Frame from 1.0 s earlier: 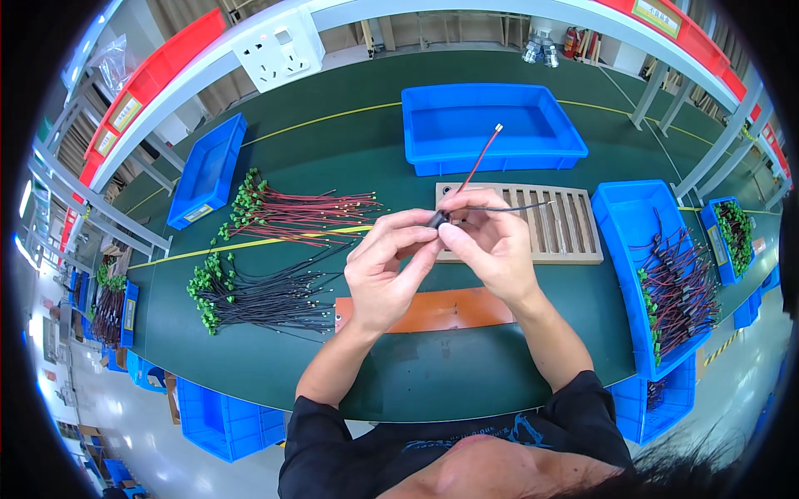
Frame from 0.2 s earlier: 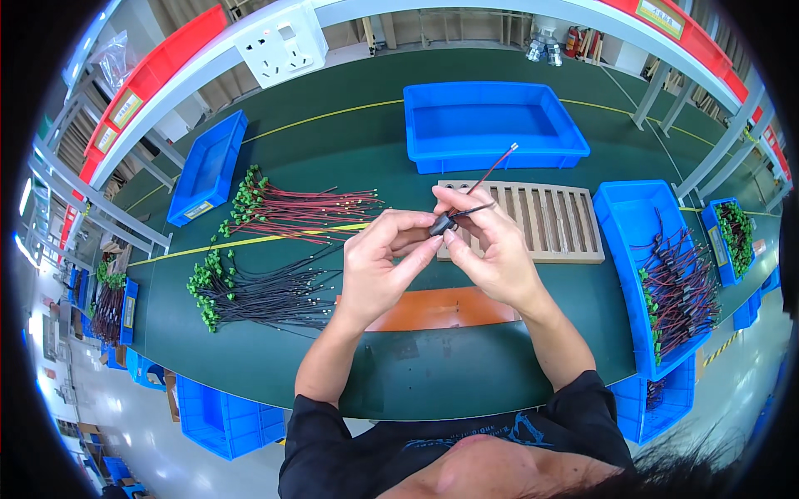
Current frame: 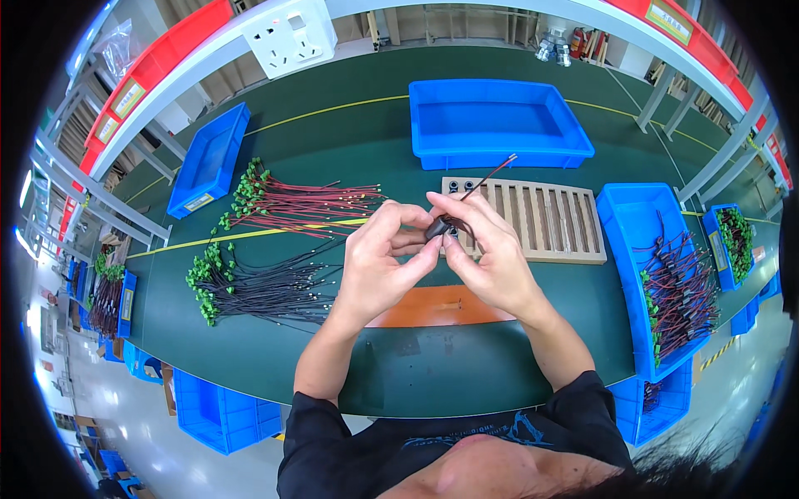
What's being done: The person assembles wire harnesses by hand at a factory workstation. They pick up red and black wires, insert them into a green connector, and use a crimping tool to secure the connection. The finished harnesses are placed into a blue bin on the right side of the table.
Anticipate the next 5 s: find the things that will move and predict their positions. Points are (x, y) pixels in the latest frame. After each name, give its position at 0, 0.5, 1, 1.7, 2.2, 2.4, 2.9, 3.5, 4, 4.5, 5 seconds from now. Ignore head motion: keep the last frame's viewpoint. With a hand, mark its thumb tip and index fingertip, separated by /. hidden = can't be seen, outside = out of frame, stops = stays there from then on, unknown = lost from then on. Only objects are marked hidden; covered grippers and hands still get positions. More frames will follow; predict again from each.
red and black wire harness with ferrite core: (439, 226) (445, 234) (449, 234) (454, 224) (449, 214) (447, 215) (448, 223) (448, 221) (441, 227) (464, 252) (474, 268)
left hand: (433, 242)/(431, 214) (431, 234)/(445, 218) (428, 224)/(447, 216) (444, 240)/(444, 208) (426, 229)/(422, 208) (425, 232)/(424, 209) (427, 236)/(420, 202) (437, 234)/(433, 221) (443, 242)/(433, 221) (464, 249)/(477, 244) (455, 244)/(484, 262)
right hand: (451, 243)/(434, 196) (451, 238)/(438, 191) (455, 218)/(435, 197) (462, 206)/(440, 196) (453, 225)/(451, 196) (453, 230)/(449, 198) (447, 236)/(445, 196) (452, 237)/(446, 197) (452, 229)/(451, 200) (486, 195)/(461, 201) (499, 182)/(478, 190)

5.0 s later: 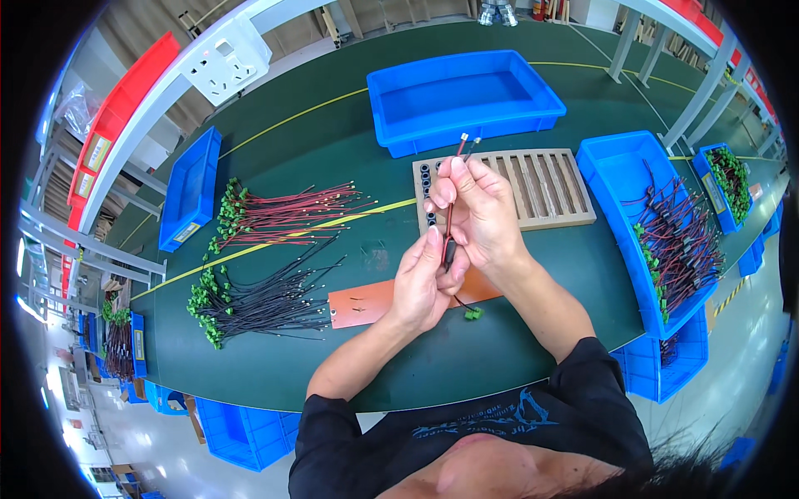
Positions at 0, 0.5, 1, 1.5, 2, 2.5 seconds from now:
left hand: (426, 230)/(460, 244) (426, 230)/(457, 235) (421, 230)/(455, 249) (426, 229)/(455, 227) (449, 243)/(459, 235) (411, 225)/(460, 234)
right hand: (457, 160)/(437, 172) (465, 141)/(441, 136) (441, 167)/(430, 190) (456, 143)/(418, 162) (443, 161)/(416, 173) (457, 152)/(438, 179)

